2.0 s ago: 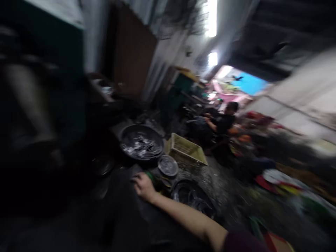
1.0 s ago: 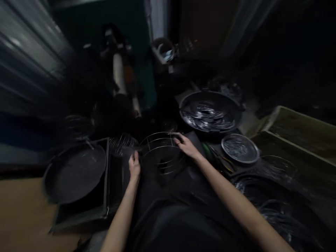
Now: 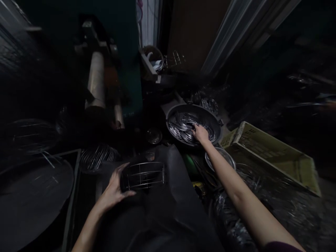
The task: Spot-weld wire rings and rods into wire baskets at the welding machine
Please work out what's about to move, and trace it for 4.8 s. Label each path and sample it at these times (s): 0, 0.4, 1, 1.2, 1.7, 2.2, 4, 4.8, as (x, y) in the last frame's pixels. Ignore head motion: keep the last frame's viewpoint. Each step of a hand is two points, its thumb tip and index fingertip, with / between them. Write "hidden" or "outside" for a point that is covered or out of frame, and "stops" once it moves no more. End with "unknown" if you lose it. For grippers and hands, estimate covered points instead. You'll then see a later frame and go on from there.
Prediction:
round wire basket frame: (144, 176) (146, 177) (150, 178) (145, 179) (140, 173) (128, 149) (125, 147) (125, 147)
curved wire rod: hidden (189, 127) (151, 115) (149, 125) (144, 145) (134, 134) (133, 138) (133, 138)
left hand: (134, 187)/(126, 165) (118, 172)/(115, 163) (149, 130)/(157, 132) (135, 131)/(143, 131) (131, 179)/(117, 165) (115, 154)/(92, 140) (100, 182)/(91, 176) (164, 141)/(172, 144)
right hand: (191, 131)/(193, 128) (191, 126)/(192, 124) (159, 154)/(157, 155) (143, 168)/(144, 168) (127, 142)/(131, 138) (110, 118)/(116, 120) (198, 136)/(196, 137) (172, 170)/(170, 166)

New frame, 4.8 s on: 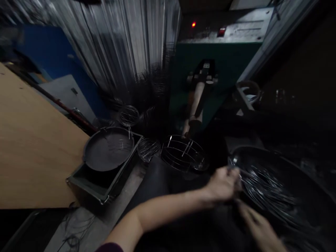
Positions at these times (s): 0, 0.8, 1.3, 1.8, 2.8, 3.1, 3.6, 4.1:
round wire basket frame: (183, 154) (187, 151) (183, 149) (183, 148) (197, 193) (197, 193) (188, 188) (186, 192)
small bunch of curved wire rods: (235, 172) (193, 141) (191, 140) (189, 141) (193, 159) (199, 164) (194, 155) (198, 163)
left hand: (241, 170)/(248, 179) (180, 143)/(175, 125) (176, 143)/(168, 125) (175, 142)/(167, 124) (174, 156)/(178, 142) (202, 172)/(203, 168) (206, 163)/(204, 167) (192, 175)/(194, 170)
right hand: (232, 204)/(225, 199) (198, 131)/(198, 134) (188, 127)/(191, 129) (187, 128)/(193, 130) (208, 176)/(207, 168) (202, 153)/(199, 148) (192, 178)/(187, 176) (183, 188)/(181, 189)

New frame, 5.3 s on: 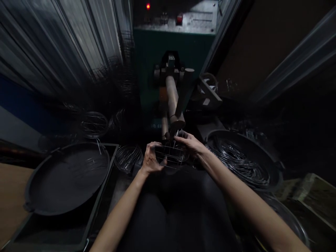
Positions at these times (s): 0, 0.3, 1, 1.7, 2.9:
small bunch of curved wire rods: (176, 139) (174, 139) (175, 142) (174, 139) (171, 146)
left hand: (165, 158)/(161, 147) (163, 153)/(157, 142) (162, 150)/(156, 139) (157, 151)/(149, 139) (156, 149)/(150, 141)
right hand: (174, 138)/(177, 137) (171, 135)/(177, 133) (170, 131)/(175, 132) (172, 124)/(177, 127) (167, 127)/(171, 126)

